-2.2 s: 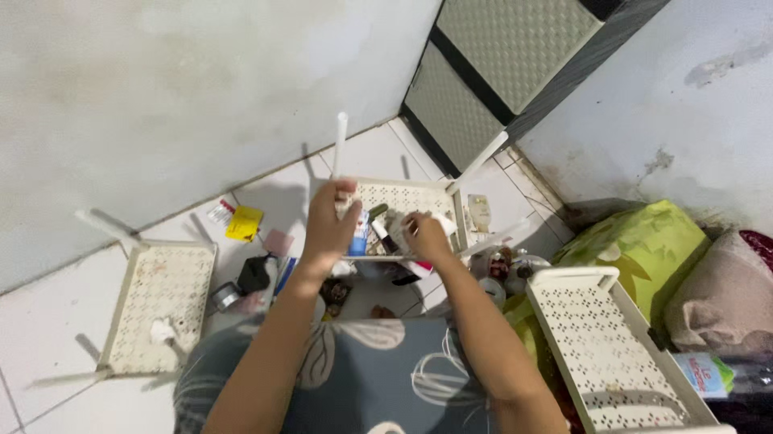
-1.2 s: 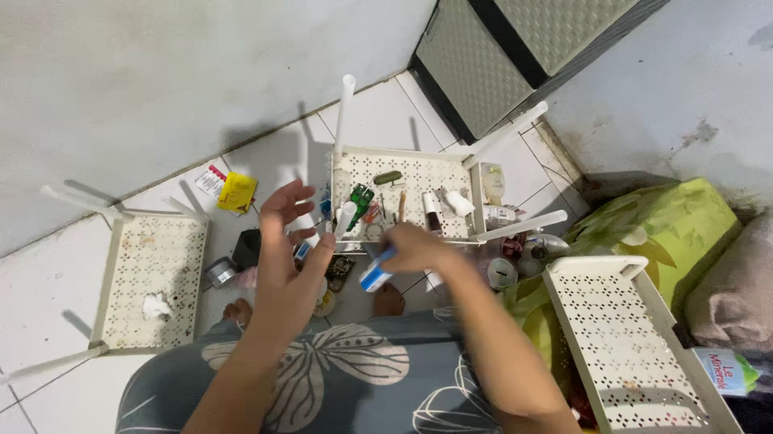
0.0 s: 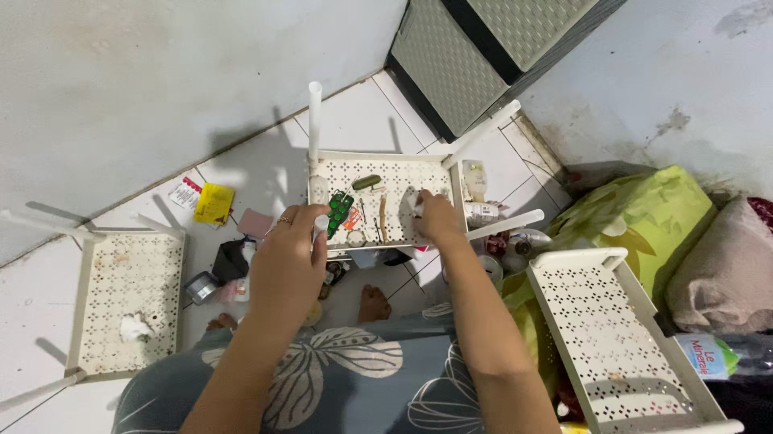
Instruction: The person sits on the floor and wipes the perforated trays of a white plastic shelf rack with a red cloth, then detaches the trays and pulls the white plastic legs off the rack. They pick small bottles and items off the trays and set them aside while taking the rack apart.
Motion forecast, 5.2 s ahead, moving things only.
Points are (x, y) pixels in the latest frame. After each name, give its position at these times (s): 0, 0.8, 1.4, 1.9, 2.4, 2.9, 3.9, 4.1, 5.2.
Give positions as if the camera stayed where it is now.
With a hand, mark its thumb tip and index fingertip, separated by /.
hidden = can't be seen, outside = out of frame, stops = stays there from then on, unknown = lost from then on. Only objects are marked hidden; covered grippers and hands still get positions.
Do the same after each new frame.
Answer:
crumpled white tissue: (419, 205) (404, 198) (392, 192) (414, 196) stops
small clear bottle: (318, 190) (318, 190) (318, 190) (319, 190) (352, 263) (328, 305) hidden hidden hidden
left hand: (324, 234)/(324, 209) (315, 230)/(319, 213) (312, 232)/(314, 213) (323, 227)/(313, 217) (325, 223)/(318, 211) (322, 227)/(317, 211) (308, 241)/(304, 220) (312, 240)/(314, 227) (311, 244)/(311, 225)
right hand: (419, 222)/(422, 203) (433, 231)/(440, 220) (396, 211)/(404, 196) (322, 225)/(326, 176) (384, 263)/(375, 253) (361, 221)/(358, 208) (308, 248)/(319, 234) (306, 249)/(321, 224) (411, 241)/(415, 236)

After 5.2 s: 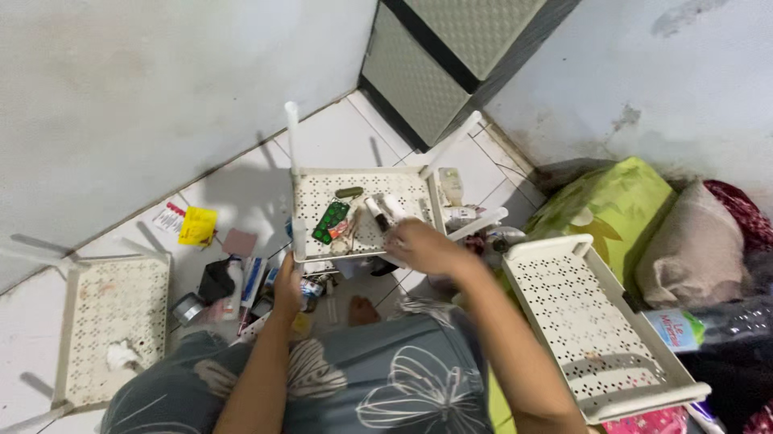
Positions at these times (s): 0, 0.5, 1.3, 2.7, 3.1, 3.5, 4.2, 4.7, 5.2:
white perforated rack tray with four legs: (366, 213) (356, 215) (351, 201) (339, 233) (336, 230) (336, 228) (389, 223) stops
left hand: (298, 263)/(297, 245) (275, 246)/(286, 238) (273, 231)/(271, 215) (258, 234)/(253, 223) (249, 229)/(246, 222) (252, 230)/(244, 222) (320, 257)/(309, 241) (335, 269)/(330, 247) (311, 245)/(327, 250)
right hand: (389, 251)/(394, 246) (438, 246)/(441, 239) (426, 232)/(411, 239) (418, 219)/(412, 215) (420, 218)/(408, 213) (424, 210)/(410, 203) (490, 207)/(490, 206) (321, 281)/(324, 256) (316, 270)/(316, 261)

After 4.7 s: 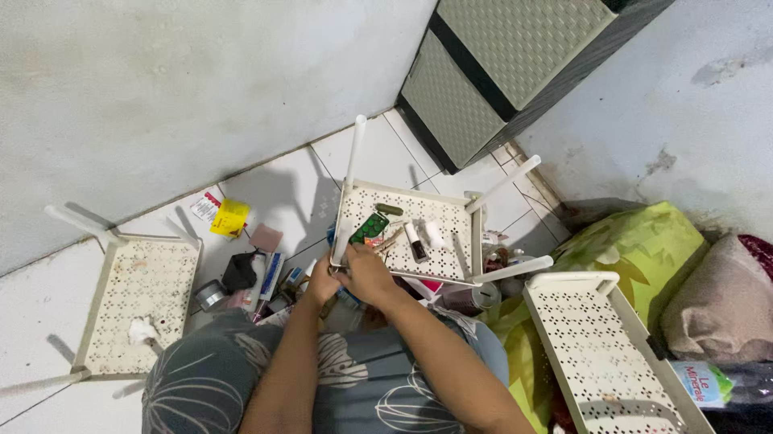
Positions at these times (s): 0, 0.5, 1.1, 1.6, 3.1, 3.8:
white perforated rack tray with four legs: (408, 231) (409, 234) (411, 235) (412, 246) (411, 249) (412, 232)
left hand: (350, 268)/(347, 246) (330, 241)/(344, 248) (326, 252)/(326, 259) (333, 254)/(345, 264) (333, 261)/(344, 265) (326, 261)/(337, 255)
right hand: (338, 277)/(344, 253) (335, 265)/(335, 257) (336, 271)/(339, 248) (340, 289)/(335, 275) (344, 301)/(325, 278) (341, 277)/(334, 260)

